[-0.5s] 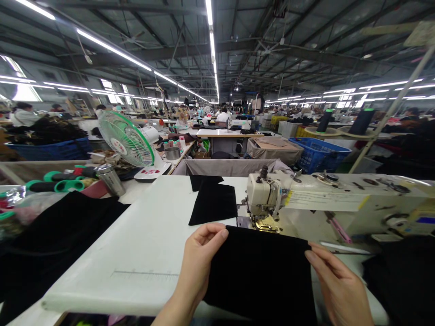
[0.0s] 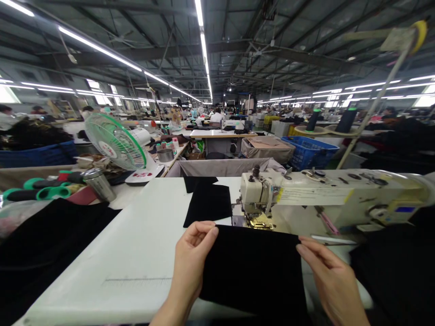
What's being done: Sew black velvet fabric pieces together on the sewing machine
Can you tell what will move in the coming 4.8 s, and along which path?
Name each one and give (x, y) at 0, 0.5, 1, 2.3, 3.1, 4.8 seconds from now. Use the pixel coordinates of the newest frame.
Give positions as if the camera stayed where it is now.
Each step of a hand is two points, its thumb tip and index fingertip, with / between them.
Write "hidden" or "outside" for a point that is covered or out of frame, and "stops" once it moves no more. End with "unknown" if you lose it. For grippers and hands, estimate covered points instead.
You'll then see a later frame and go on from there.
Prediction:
black velvet fabric piece: (253, 273) (266, 269) (248, 266) (234, 259) (230, 217) (209, 202)
left hand: (217, 229)/(211, 234) (215, 232)/(202, 228) (212, 220)/(195, 224) (244, 217)/(243, 214) (244, 256)/(256, 252) (256, 255)/(266, 242)
right hand: (296, 247)/(296, 245) (297, 237)/(296, 242) (286, 259)/(288, 253) (276, 296)/(262, 292) (261, 256)/(252, 252) (433, 272)/(429, 275)

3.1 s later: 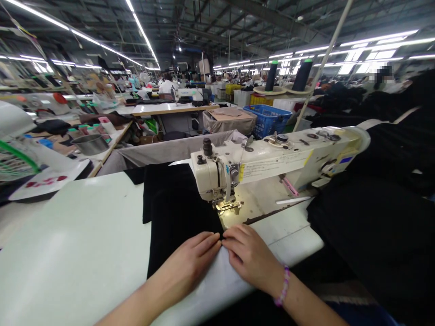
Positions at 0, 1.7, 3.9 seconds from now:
black velvet fabric piece: (181, 222) (156, 203) (156, 203)
black velvet fabric piece: hidden (372, 220) (223, 313)
left hand: (210, 257)/(224, 246) (221, 260)/(231, 239) outside
right hand: (230, 249)/(219, 248) (375, 218)/(370, 220) (273, 274)/(289, 293)

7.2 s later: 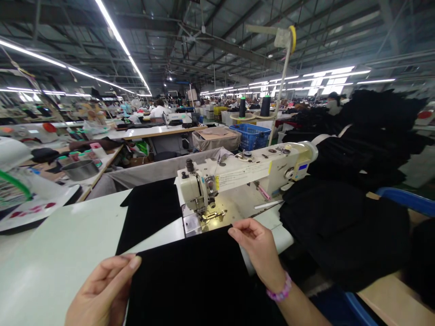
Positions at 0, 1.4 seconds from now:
black velvet fabric piece: (190, 283) (180, 280)
left hand: (147, 268)/(127, 266) (195, 220)/(195, 217)
right hand: (230, 229)/(234, 231) (230, 286)/(216, 290)

